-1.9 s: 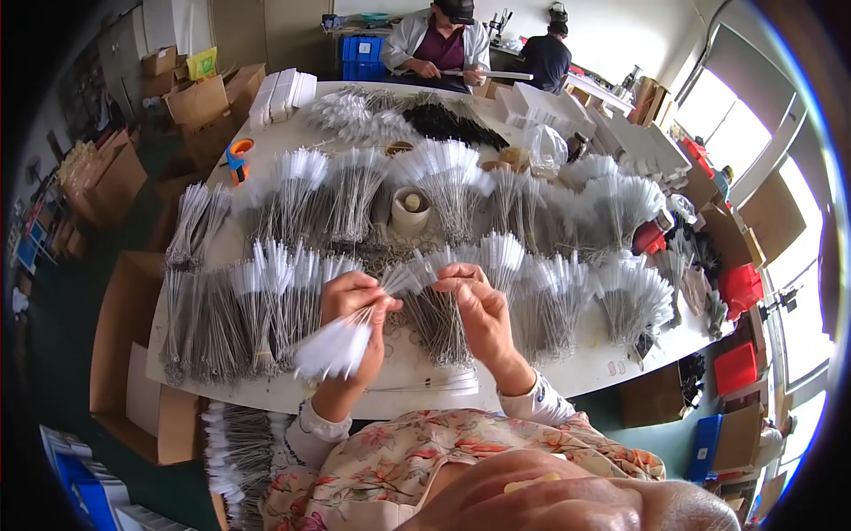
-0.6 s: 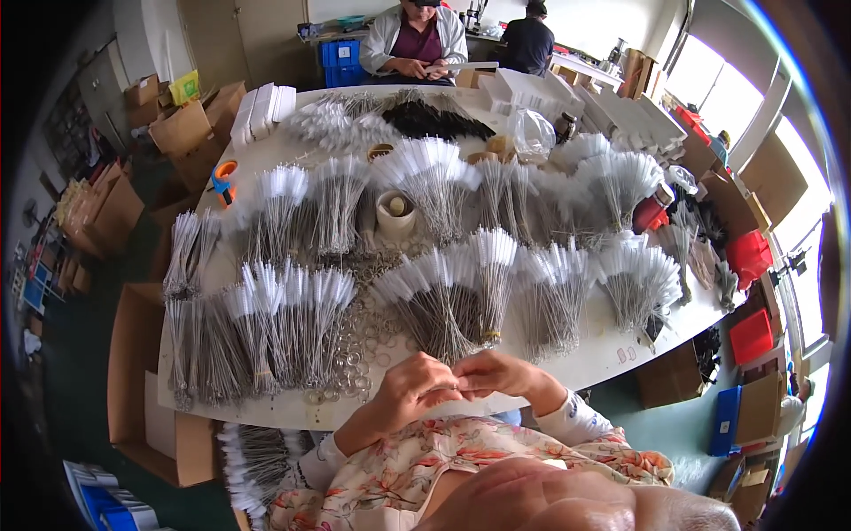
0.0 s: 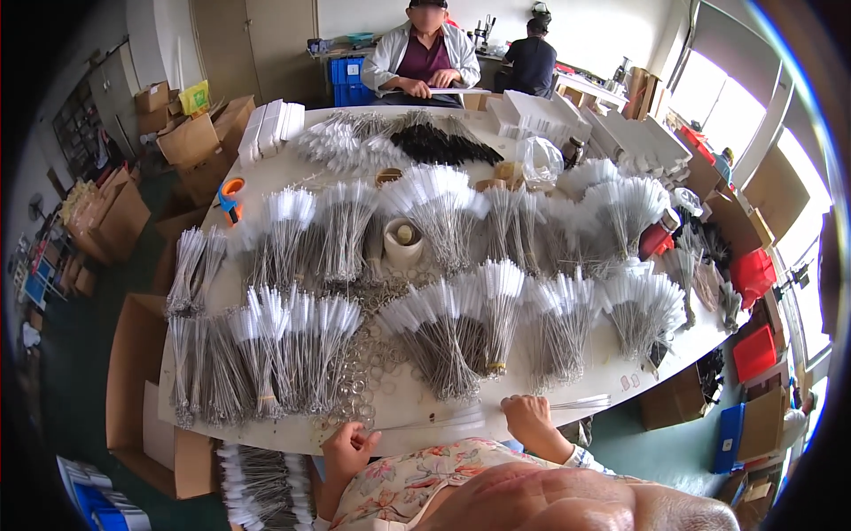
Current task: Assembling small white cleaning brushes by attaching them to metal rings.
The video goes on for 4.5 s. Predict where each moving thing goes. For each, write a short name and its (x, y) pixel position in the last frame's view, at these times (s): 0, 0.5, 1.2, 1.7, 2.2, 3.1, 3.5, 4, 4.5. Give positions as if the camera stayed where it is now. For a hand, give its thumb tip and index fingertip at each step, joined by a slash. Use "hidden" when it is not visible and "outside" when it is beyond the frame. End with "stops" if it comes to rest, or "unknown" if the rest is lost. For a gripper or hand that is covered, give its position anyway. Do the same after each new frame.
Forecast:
white brush set on a metal ring: (432, 423) (435, 424) (434, 425) (432, 425) (429, 420) (425, 445) (400, 410) (392, 410) (387, 428)
small bunch of white brushes: (566, 405) (566, 398) (565, 403) (561, 402) (561, 407) (550, 390) (539, 388) (476, 384) (470, 386)
left hand: (374, 432)/(361, 428) (372, 424)/(369, 430) (369, 420)/(367, 428) (358, 420)/(357, 418) (350, 419)/(355, 408) (390, 358)/(398, 341) (378, 382)/(403, 372) (360, 398)/(393, 414) (353, 403)/(382, 417)
right hand: (514, 412)/(511, 413) (511, 412)/(509, 413) (511, 413)/(508, 413) (503, 412)/(502, 412) (500, 412)/(502, 414) (483, 402)/(486, 403) (478, 412)/(476, 411) (405, 407)/(396, 401) (401, 427)/(398, 425)

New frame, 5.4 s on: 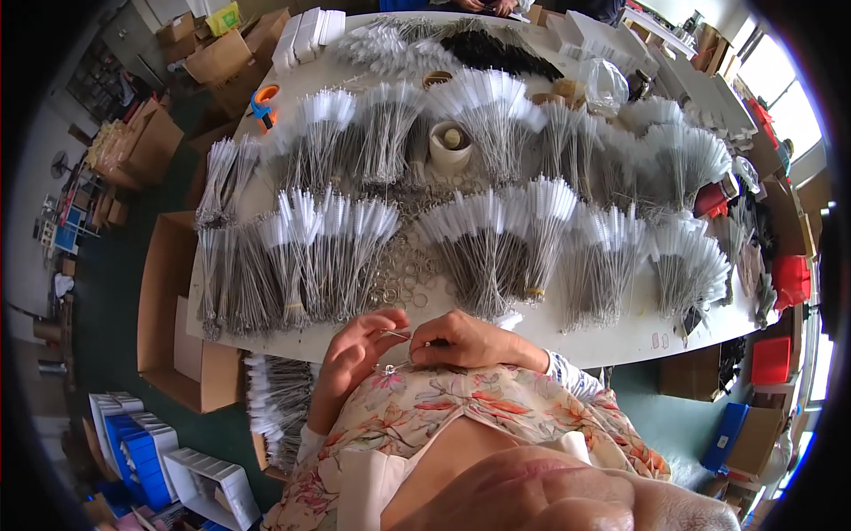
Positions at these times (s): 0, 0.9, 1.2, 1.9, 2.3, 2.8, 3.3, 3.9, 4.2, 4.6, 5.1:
white brush set on a metal ring: (402, 348) (420, 295) (451, 279) (432, 277) (465, 261) (451, 232) (443, 247) (528, 273) (523, 251) (540, 260) (440, 274)
small bunch of white brushes: (497, 323) (450, 316) (479, 300) (596, 277) (481, 277) (473, 281) (487, 285) (532, 320) (527, 309) (542, 323) (513, 289)
left hand: (353, 346)/(388, 323) (391, 280)/(395, 269) (415, 226)/(424, 220) (404, 214)/(413, 208) (451, 208)/(454, 205) (427, 226)/(443, 195) (406, 224)/(417, 188) (492, 54)/outside outside (542, 184)/(552, 172) (412, 266)/(434, 245)
right hand: (420, 359)/(418, 355) (434, 294)/(431, 307) (470, 262)/(455, 273) (633, 226)/(616, 224) (493, 265)/(470, 269) (437, 282)/(445, 269) (464, 294)/(469, 284) (530, 293)/(513, 294) (512, 290)/(504, 291) (533, 307)/(522, 300) (429, 335)/(431, 321)

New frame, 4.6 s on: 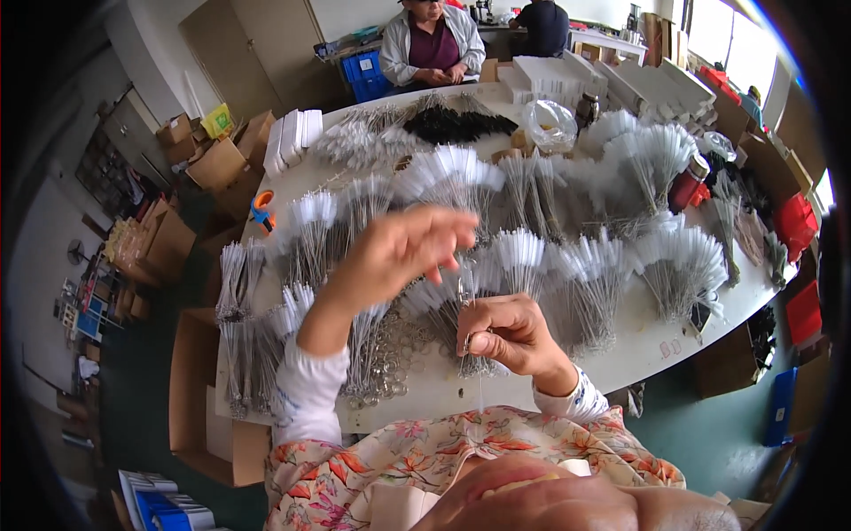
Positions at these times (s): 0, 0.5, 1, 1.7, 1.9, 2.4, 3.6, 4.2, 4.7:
white brush set on a metal ring: (472, 303) (391, 332) (382, 330) (380, 330) (376, 330) (376, 327) (389, 339) stops
small bunch of white brushes: (487, 356) (453, 332) (421, 359) (484, 328) (487, 326) (438, 318) (403, 335) (396, 330) (394, 321)
left hand: (451, 240)/(470, 225) (370, 329)/(379, 309) (364, 328)/(365, 299) (352, 318)/(354, 293) (348, 315)/(349, 291) (346, 313)/(338, 289) (352, 320)/(343, 290) (356, 313)/(354, 286) (363, 315)/(362, 289)
right hand: (470, 343)/(468, 341) (390, 381)/(392, 370) (397, 378)/(399, 370) (397, 368)/(408, 360) (393, 364)/(407, 357) (422, 287)/(413, 293) (376, 321)/(378, 314) (378, 309)/(379, 309) (379, 302)/(379, 300)

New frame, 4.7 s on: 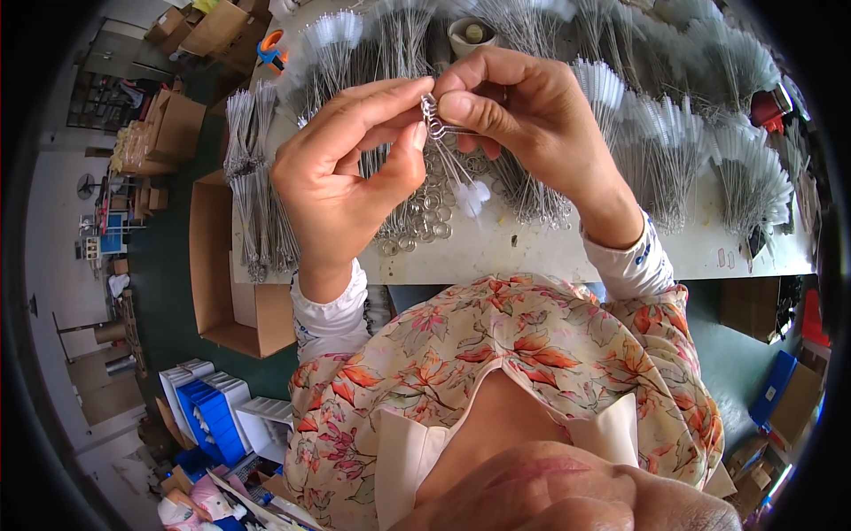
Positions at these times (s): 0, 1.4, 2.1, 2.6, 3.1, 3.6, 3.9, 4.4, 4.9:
white brush set on a metal ring: (452, 162) (422, 165) (370, 126) hidden hidden hidden hidden hidden hidden
small bunch of white brushes: (465, 135) (484, 164) (370, 126) hidden hidden hidden hidden hidden hidden
small bunch of white wire brushes: hidden hidden hidden hidden hidden hidden hidden (544, 32) (634, 0)
white brushes with wire stems: hidden hidden hidden hidden hidden hidden hidden (249, 102) (216, 84)
left hand: (415, 126)/(417, 84) (365, 86)/(387, 75) (315, 110)/(358, 117) (375, 301)/(374, 296) (407, 308)/(406, 295) (280, 88)/(285, 90) (284, 109)/(279, 107) (272, 106)/(266, 114) (236, 81)/(235, 81)
right hand: (445, 104)/(441, 104) (422, 112)/(422, 115) (374, 59)/(382, 92) (445, 226)/(444, 232) (470, 207)/(468, 213) (572, 83)/(564, 88) (587, 40)/(586, 44) outside/(536, 4) outside

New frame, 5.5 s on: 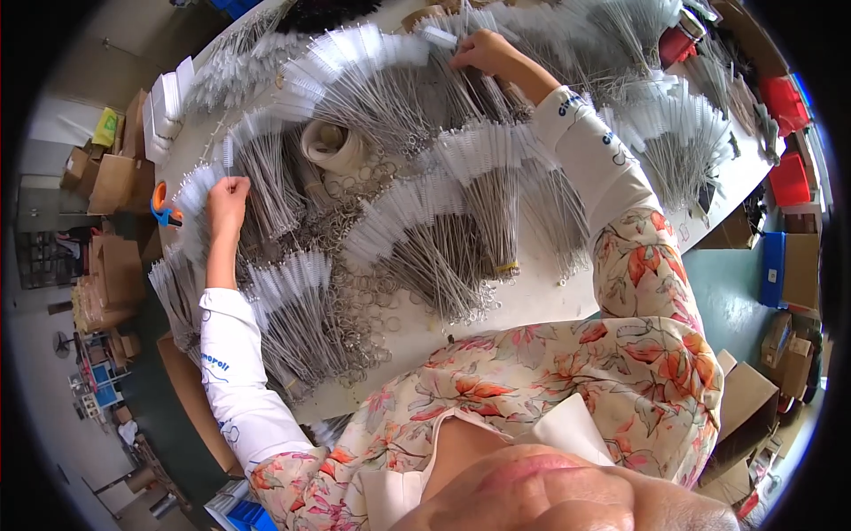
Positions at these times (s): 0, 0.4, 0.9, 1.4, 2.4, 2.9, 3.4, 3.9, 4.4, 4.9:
small bunch of white wire brushes: (452, 44) (444, 31) (503, 26) (482, 11) (526, 330) (599, 243) (528, 347) (559, 276) (442, 336) (470, 339)
white brushes with wire stems: (227, 166) (214, 162) (197, 232) (254, 232) (526, 330) (599, 243) (528, 347) (559, 276) (442, 336) (470, 339)
metal ring: hidden hidden hidden hidden hidden (383, 322) (383, 322) (384, 312) (403, 367) (391, 380)
left hand: (243, 182)/(243, 188) (228, 185)/(223, 191) (205, 259)/(213, 245) (294, 268)/(314, 249) (528, 331)/(529, 331) (495, 338)/(491, 325) (482, 377)/(479, 375) (377, 314)/(379, 309) (393, 352)/(386, 344) (400, 376)/(389, 359)
right hand: (448, 64)/(456, 60) (444, 55)/(448, 47) (517, 42)/(521, 37) outside (538, 271)/(515, 273) (547, 293)/(541, 294) (489, 374)/(495, 377) (488, 313)/(492, 308) (414, 370)/(412, 374) (421, 389)/(414, 383)

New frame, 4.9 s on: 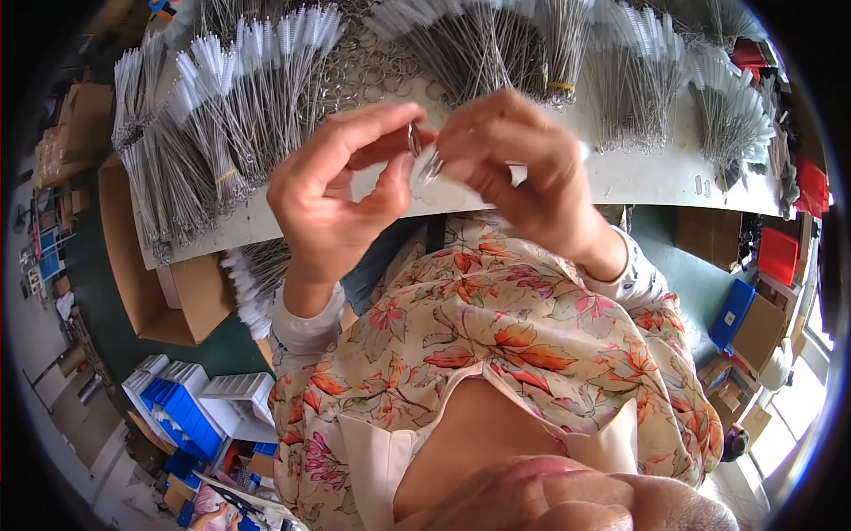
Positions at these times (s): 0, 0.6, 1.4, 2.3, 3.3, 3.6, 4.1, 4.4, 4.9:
small bunch of white wire brushes: (512, 166) (475, 142) (459, 152) (467, 159) (492, 162) (492, 162) hidden hidden hidden
white brushes with wire stems: (512, 166) (475, 142) (459, 152) (467, 159) (492, 162) (492, 162) hidden hidden hidden
metal ring: (414, 139) (423, 130) (415, 137) (427, 150) (492, 127) hidden hidden hidden hidden
left hand: (417, 156)/(418, 112) (411, 138)/(411, 100) (403, 147)/(403, 107) (406, 153)/(415, 117) outside outside (674, 19)/(689, 33) (682, 28)/(695, 39) (688, 16)/(691, 21)
right hand: (450, 183)/(445, 165) (442, 130)/(434, 139) (440, 122)/(425, 132) (446, 142)/(437, 137) (678, 60)/(688, 45) (709, 34)/(738, 38) (705, 29)/(730, 27) (725, 29)/(727, 21) (702, 28)/(723, 25)

